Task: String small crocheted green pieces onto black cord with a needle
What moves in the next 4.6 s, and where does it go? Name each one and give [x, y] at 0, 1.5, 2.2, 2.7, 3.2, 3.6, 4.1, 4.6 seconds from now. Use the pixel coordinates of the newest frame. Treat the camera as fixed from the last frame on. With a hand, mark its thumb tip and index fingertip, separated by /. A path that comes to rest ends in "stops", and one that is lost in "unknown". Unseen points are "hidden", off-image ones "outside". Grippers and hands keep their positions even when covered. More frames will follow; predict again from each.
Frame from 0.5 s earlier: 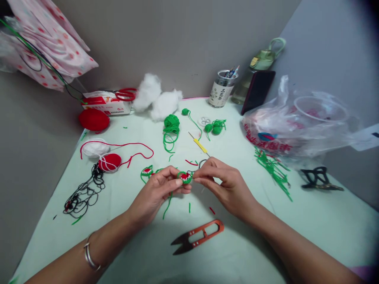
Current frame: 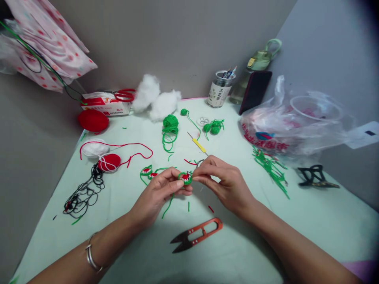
green and red crocheted piece: [185, 178] [181, 172] [188, 183] [178, 173] [178, 174] [180, 176] [184, 181] [190, 187]
needle threaded with black cord: [194, 174] hidden [190, 180] [190, 181] [188, 180] [187, 181] [191, 179] [198, 177]
left hand: [185, 180]/[183, 181] [181, 173]/[174, 176] [187, 183]/[184, 180] [179, 171]/[176, 168] [180, 173]/[175, 170] [181, 178]/[178, 175] [177, 182]/[186, 182] [190, 189]/[189, 189]

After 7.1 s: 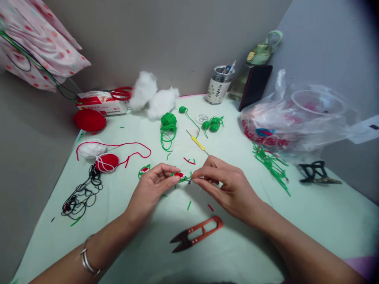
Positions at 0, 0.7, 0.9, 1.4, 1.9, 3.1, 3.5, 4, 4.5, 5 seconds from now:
green and red crocheted piece: [180, 177] [182, 177] [183, 177] [184, 180] [184, 180] [189, 187] [190, 188] [188, 184] [181, 178] [177, 185]
needle threaded with black cord: [191, 179] [193, 179] [195, 177] [196, 178] [197, 178] [197, 186] [198, 188] [197, 180] [187, 180] [181, 186]
left hand: [180, 176]/[178, 173] [182, 177]/[182, 173] [182, 176]/[181, 172] [184, 179]/[183, 176] [185, 179]/[184, 176] [190, 186]/[190, 183] [190, 187]/[190, 184] [189, 185]/[186, 180] [182, 177]/[179, 176] [188, 188]/[181, 185]
right hand: [196, 179]/[193, 181] [198, 178]/[194, 183] [201, 177]/[197, 182] [201, 181]/[198, 186] [201, 180]/[197, 185] [195, 184]/[195, 188] [198, 185]/[193, 188] [196, 178]/[193, 181] [192, 179]/[182, 177] [189, 191]/[185, 197]

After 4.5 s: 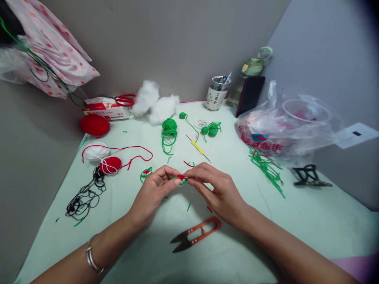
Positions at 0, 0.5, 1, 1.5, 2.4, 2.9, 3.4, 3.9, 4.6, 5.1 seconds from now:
green and red crocheted piece: [182, 179] [178, 186] [166, 170] [170, 165] [173, 170] [175, 169] [175, 170] [179, 175] [181, 179] [184, 180]
needle threaded with black cord: [188, 179] [182, 185] hidden hidden [206, 167] stops
orange thread snips: [197, 234] [197, 234] [197, 234] [197, 234] [197, 234] [200, 206] [189, 183] [192, 182] [191, 182] [195, 222]
left hand: [182, 178]/[180, 177] [188, 188]/[181, 186] [172, 169]/[165, 169] [172, 165]/[169, 165] [175, 169]/[172, 171] [177, 171]/[172, 171] [177, 172]/[172, 171] [182, 178]/[174, 178] [184, 181]/[177, 180] [184, 181]/[181, 178]
right hand: [191, 180]/[183, 178] [189, 191]/[185, 197] unknown

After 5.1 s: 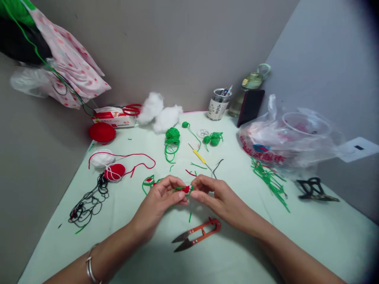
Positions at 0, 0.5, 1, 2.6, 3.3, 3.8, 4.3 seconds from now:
green and red crocheted piece: [186, 189] [152, 156] hidden [161, 157] stops
needle threaded with black cord: [214, 173] [214, 173] [214, 173] [203, 183] [193, 168] [210, 181] [207, 178]
left hand: [186, 191]/[183, 188] [150, 158]/[148, 155] [157, 182]/[158, 183] [166, 183]/[167, 188] unknown
right hand: [191, 192]/[193, 200] [190, 195]/[190, 203] [195, 200]/[195, 208] [228, 164]/[225, 166] [227, 158]/[225, 153] [259, 140]/[260, 142] [230, 153]/[228, 158]

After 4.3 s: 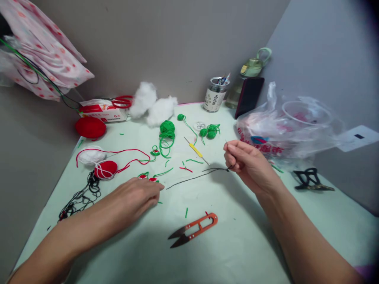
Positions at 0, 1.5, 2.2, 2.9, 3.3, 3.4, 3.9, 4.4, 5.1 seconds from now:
green and red crocheted piece: [153, 180] [162, 184] [170, 183] [172, 184] [173, 184] [173, 185] [175, 186] [177, 186] [179, 189]
needle threaded with black cord: [203, 174] [180, 183] [182, 183] [184, 183] [185, 183] [185, 183] [186, 182] [184, 185] [184, 186]
left hand: [156, 197]/[157, 200] [165, 182]/[160, 182] [172, 179]/[166, 180] [175, 183]/[166, 185] [175, 181]/[167, 182] [175, 182]/[167, 183] [178, 185]/[170, 186] [175, 183]/[174, 186] [179, 187]/[178, 189]
right hand: [227, 145]/[226, 150] [187, 184]/[187, 189] [186, 188]/[181, 191] [187, 191]/[181, 196] [189, 190]/[181, 195] [189, 190]/[181, 195] [190, 194]/[182, 199] [189, 189]/[181, 192] [184, 189]/[184, 196]

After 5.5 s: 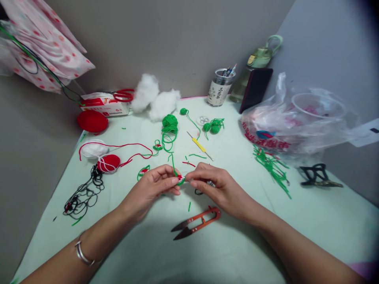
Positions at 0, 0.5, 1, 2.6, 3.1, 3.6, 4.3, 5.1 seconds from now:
needle threaded with black cord: [187, 180] [187, 180] [185, 181] hidden hidden [244, 157] [188, 174] [185, 178]

